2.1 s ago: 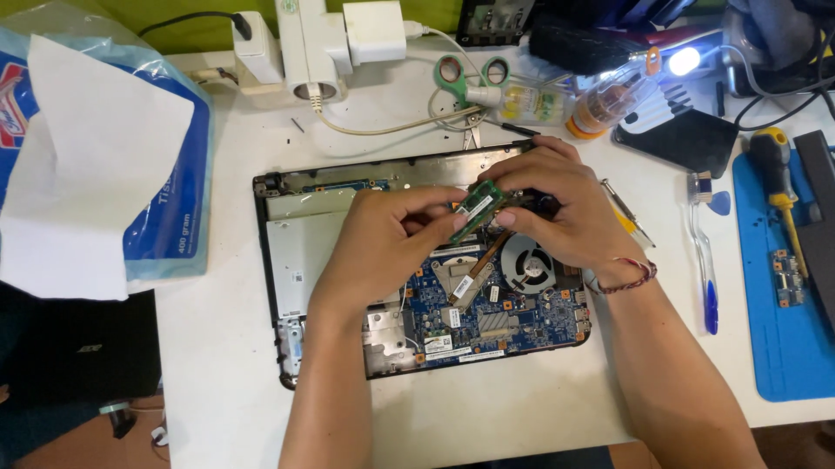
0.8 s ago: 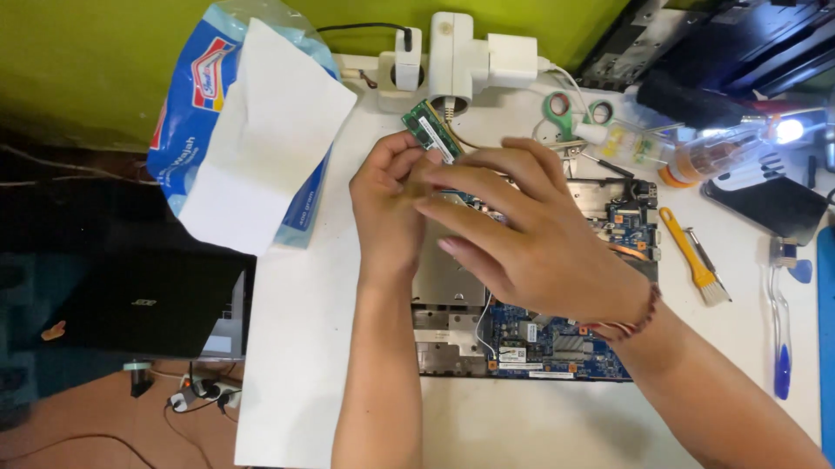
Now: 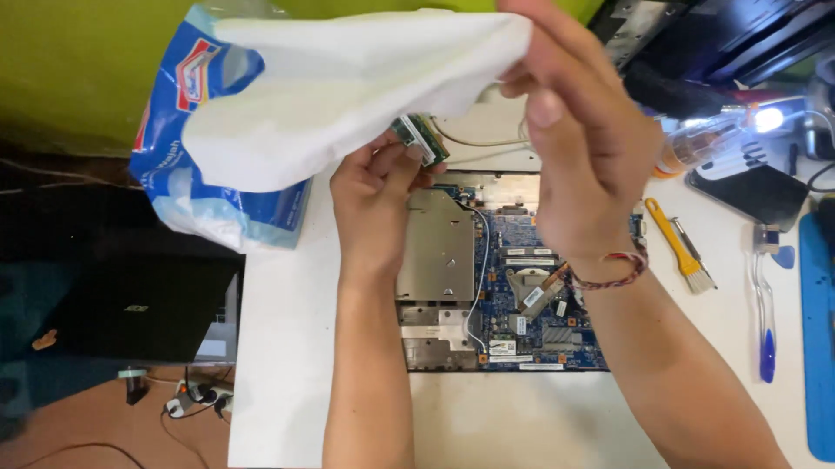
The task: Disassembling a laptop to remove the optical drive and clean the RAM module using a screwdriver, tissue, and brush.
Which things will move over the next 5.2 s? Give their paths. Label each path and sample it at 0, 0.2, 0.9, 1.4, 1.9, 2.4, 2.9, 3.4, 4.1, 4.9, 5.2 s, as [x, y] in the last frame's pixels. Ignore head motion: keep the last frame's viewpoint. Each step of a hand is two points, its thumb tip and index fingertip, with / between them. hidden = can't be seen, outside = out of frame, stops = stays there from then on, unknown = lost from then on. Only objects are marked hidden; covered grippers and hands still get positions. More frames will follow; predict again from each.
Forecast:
green RAM module: [420, 138] [433, 144] [481, 165] [521, 185] [530, 196] [538, 198] [530, 200] stops
white tissue sheet: [342, 94] [460, 105] [606, 207] [559, 214] [565, 223] [563, 226] [564, 223] [566, 221] [563, 222] [565, 216] [568, 209]
left hand: [417, 150]/[407, 142] [433, 156]/[420, 131] [478, 182]/[470, 172] [519, 202]/[513, 191] [529, 214]/[524, 191] [535, 215]/[527, 194] [525, 214]/[522, 198] [531, 208]/[524, 193] [536, 210]/[533, 198] [534, 212]/[530, 198] [534, 205]/[525, 196]
right hand: [547, 102]/[514, 33] [652, 101]/[651, 64] [677, 138]/[679, 129] [548, 190]/[544, 161] [547, 202]/[543, 178] [546, 192]/[551, 189] [558, 181]/[565, 182] [549, 189]/[548, 171] [550, 188]/[554, 184] [551, 179]/[554, 179] [568, 165]/[568, 164]

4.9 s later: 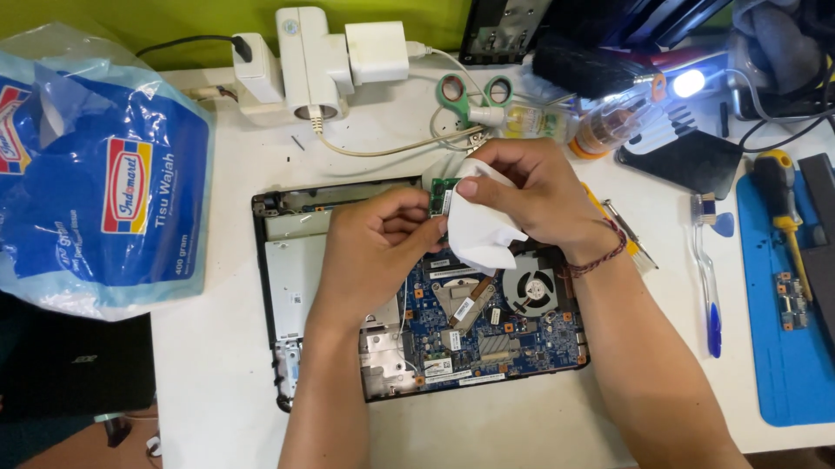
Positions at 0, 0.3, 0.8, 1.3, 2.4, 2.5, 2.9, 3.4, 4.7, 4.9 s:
green RAM module: [444, 206] [438, 206] [444, 208] [439, 204] [438, 200] [438, 201] [435, 199] [434, 198] [435, 197] [414, 192]
left hand: [444, 223]/[441, 207] [443, 216]/[435, 207] [447, 222]/[444, 208] [438, 215]/[435, 205] [444, 215]/[432, 201] [443, 214]/[434, 200] [440, 212]/[430, 200] [439, 213]/[429, 204] [437, 212]/[430, 202] [421, 207]/[412, 192]
right hand: [458, 185]/[464, 183] [477, 166]/[479, 163] [455, 184]/[463, 182] [466, 175]/[473, 174] [450, 185]/[458, 181] [449, 186]/[457, 183] [451, 182]/[459, 178] [448, 188]/[453, 185] [449, 200]/[452, 195] [463, 180]/[466, 181]

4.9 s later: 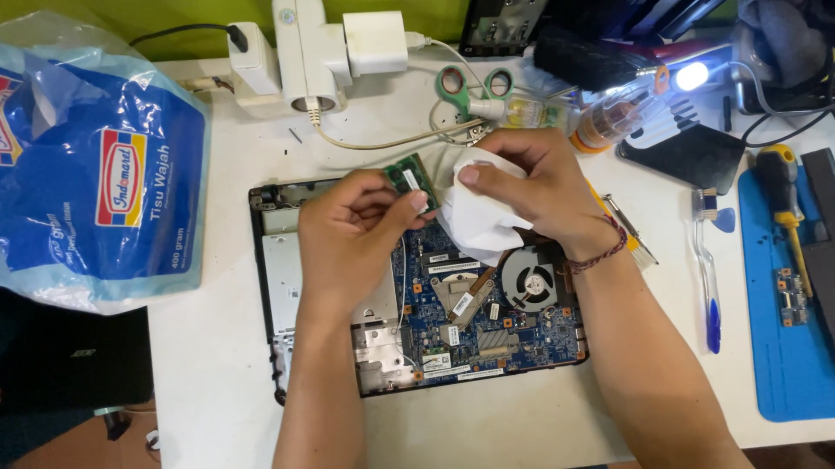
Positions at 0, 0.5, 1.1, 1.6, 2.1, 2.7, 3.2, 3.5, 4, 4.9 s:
green RAM module: [412, 185] [425, 185] [428, 202] [432, 209] [442, 208] [430, 200] [435, 206] stops
left hand: [418, 200]/[410, 185] [429, 208]/[419, 185] [425, 205]/[421, 192] [420, 207]/[426, 211] [424, 205]/[418, 158] [429, 205]/[427, 199] [435, 210]/[435, 204] [433, 206]/[434, 202] [436, 207]/[434, 201] [439, 213]/[439, 203]
right hand: [461, 173]/[464, 174] [448, 194]/[453, 187] [450, 186]/[460, 180] [449, 184]/[447, 159] [451, 183]/[450, 172] [457, 167]/[459, 141] [452, 186]/[452, 182] [452, 184]/[450, 178] [457, 165]/[455, 154] [455, 172]/[451, 156]

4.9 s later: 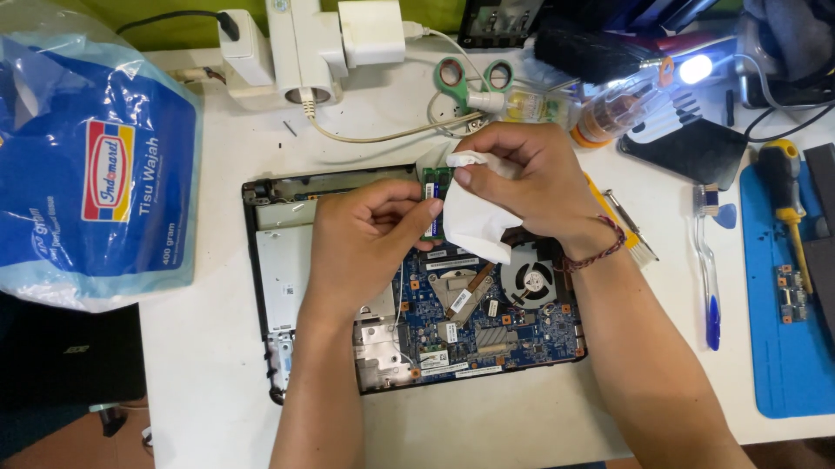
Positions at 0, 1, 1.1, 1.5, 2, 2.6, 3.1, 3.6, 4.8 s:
green RAM module: [436, 201] [433, 197] [432, 197] [432, 193] [432, 192] [429, 184] [430, 181] [299, 138] [354, 143]
white tissue sheet: [479, 208] [476, 201] [476, 198] [472, 202] [471, 203] [470, 195] [468, 196] [474, 157] [471, 159]
left hand: [437, 208]/[437, 198] [435, 202]/[435, 195] [436, 203]/[433, 194] [434, 203]/[431, 194] [432, 199]/[429, 189] [428, 197]/[425, 188] [422, 186]/[418, 186] [295, 155]/[293, 157] [350, 157]/[348, 167]
right hand: [454, 166]/[450, 150] [453, 171]/[456, 132] [455, 171]/[456, 128] [447, 183]/[450, 132] [446, 186]/[452, 139] [457, 182]/[469, 134] [448, 187]/[464, 133] [475, 137]/[505, 95] [464, 144]/[494, 103]

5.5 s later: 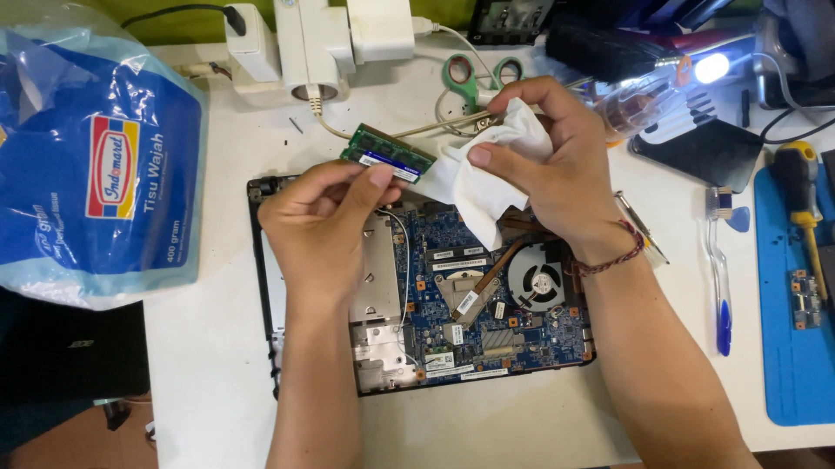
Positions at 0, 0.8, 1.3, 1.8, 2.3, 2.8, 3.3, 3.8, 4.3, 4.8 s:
green RAM module: [388, 155] [410, 159] [430, 171] [438, 182] [462, 142] [435, 188] [414, 202] [437, 231] [389, 183] [437, 246]
white tissue sheet: [485, 176] [488, 175] [485, 190] [486, 190] [490, 164] [485, 197] [487, 196] [478, 214] [541, 132] [479, 187]
left hand: [387, 171]/[378, 168] [410, 176]/[401, 172] [429, 188]/[420, 185] [437, 196]/[431, 192] [58, 234]/[162, 146] [414, 223]/[411, 159] [411, 202]/[412, 195] [435, 225]/[429, 221] [377, 180]/[372, 180] [424, 246]/[424, 225]
right hand: [470, 151]/[496, 111] [469, 149]/[496, 112] [455, 167]/[472, 120] [455, 175]/[467, 114] [477, 133]/[503, 93] [451, 181]/[466, 132] [453, 175]/[467, 135] [437, 205]/[440, 161] [587, 60]/[565, 84] [473, 177]/[493, 143]

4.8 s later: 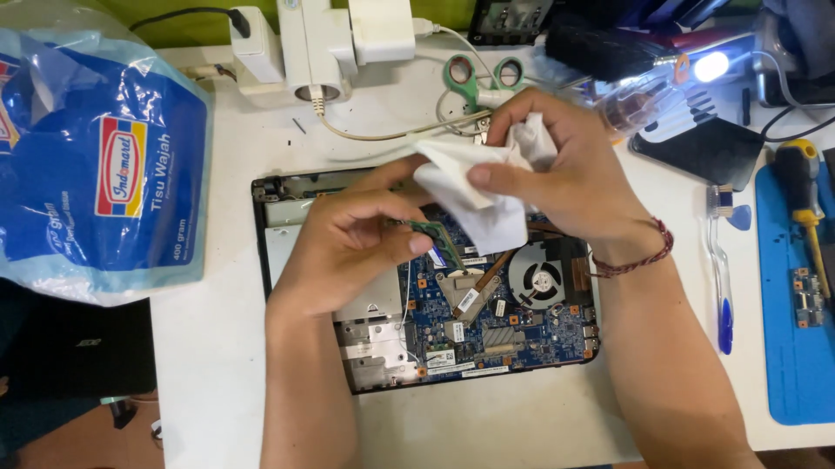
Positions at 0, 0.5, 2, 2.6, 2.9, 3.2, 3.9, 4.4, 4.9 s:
green RAM module: [438, 244] [437, 235] [255, 130] [422, 181] [420, 169] [430, 193] [456, 213] [435, 197] [418, 190]
white tissue sheet: [480, 186] [420, 163] [167, 127] [174, 129] stops
yellow-handled brush: [619, 215] [619, 215] [619, 215] [619, 215] [614, 208] [610, 203] [601, 192] [614, 181] [470, 189]
left hand: [425, 244]/[425, 223] [426, 235]/[421, 212] [257, 155]/[246, 140] [414, 215]/[412, 181] [416, 194]/[406, 184] [427, 217]/[399, 178] [446, 235]/[436, 211] [420, 205]/[419, 166] [400, 190]/[412, 180]
right hand: [474, 176]/[493, 143] [454, 174]/[471, 156] [467, 166]/[453, 147] [461, 177]/[432, 152] [470, 166]/[442, 128] [554, 149]/[539, 137] [604, 196]/[592, 182] [637, 136]/[627, 131] [498, 134]/[510, 126]

